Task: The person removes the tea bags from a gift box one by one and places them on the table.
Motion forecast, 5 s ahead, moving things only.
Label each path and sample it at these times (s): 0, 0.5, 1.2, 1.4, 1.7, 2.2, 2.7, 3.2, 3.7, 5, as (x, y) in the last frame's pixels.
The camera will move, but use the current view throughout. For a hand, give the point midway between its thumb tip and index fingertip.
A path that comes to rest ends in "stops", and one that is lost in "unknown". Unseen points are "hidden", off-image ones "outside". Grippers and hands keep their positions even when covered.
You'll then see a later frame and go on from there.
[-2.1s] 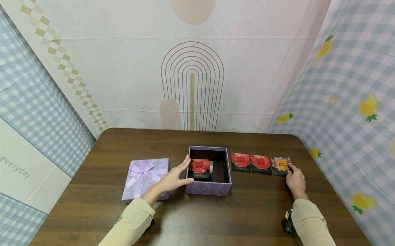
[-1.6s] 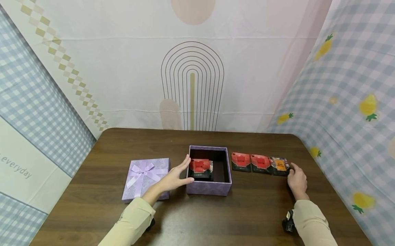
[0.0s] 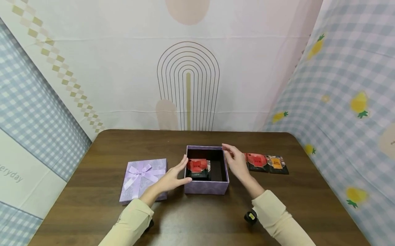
red and black tea bag: (197, 168) (197, 168) (197, 168) (197, 168) (197, 167) (197, 167) (197, 166) (196, 163) (199, 160) (245, 166)
right hand: (225, 147) (207, 155) (206, 167) (205, 169) (204, 167) (204, 166) (203, 167) (197, 166) (202, 161) (255, 166)

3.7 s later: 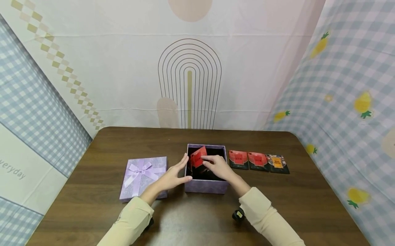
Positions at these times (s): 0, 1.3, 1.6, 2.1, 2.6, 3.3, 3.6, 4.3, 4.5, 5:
red and black tea bag: (199, 159) (246, 165) (246, 174) (241, 180) stops
right hand: (203, 160) (256, 166) (255, 175) (249, 183) (249, 184) (249, 185) (248, 186) (232, 162) (220, 159) (203, 160)

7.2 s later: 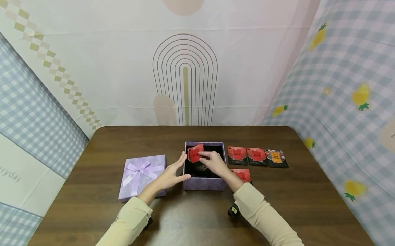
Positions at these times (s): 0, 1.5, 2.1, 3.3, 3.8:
red and black tea bag: (196, 156) (230, 153) (262, 162) (264, 179) (263, 180)
right hand: (200, 156) (238, 154) (268, 163) (272, 180) (271, 177)

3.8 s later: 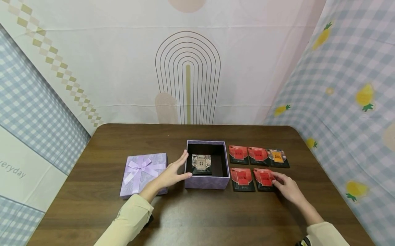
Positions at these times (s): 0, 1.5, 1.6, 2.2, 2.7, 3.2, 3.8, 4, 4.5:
floral tea bag with beige label: (201, 164) (201, 164) (201, 164) (201, 165) (197, 165) (196, 164) (195, 160) (196, 159) (197, 156)
right hand: (272, 177) (208, 153) (206, 153) (204, 161) (202, 163) (201, 159) (197, 163) (198, 161) (204, 159)

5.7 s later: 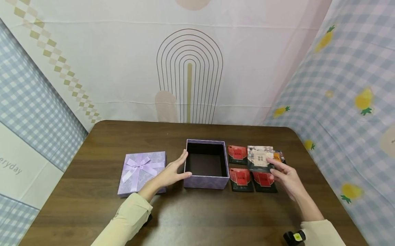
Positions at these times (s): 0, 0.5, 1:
floral tea bag with beige label: (260, 159) (288, 175) hidden
right hand: (269, 163) (296, 178) unknown

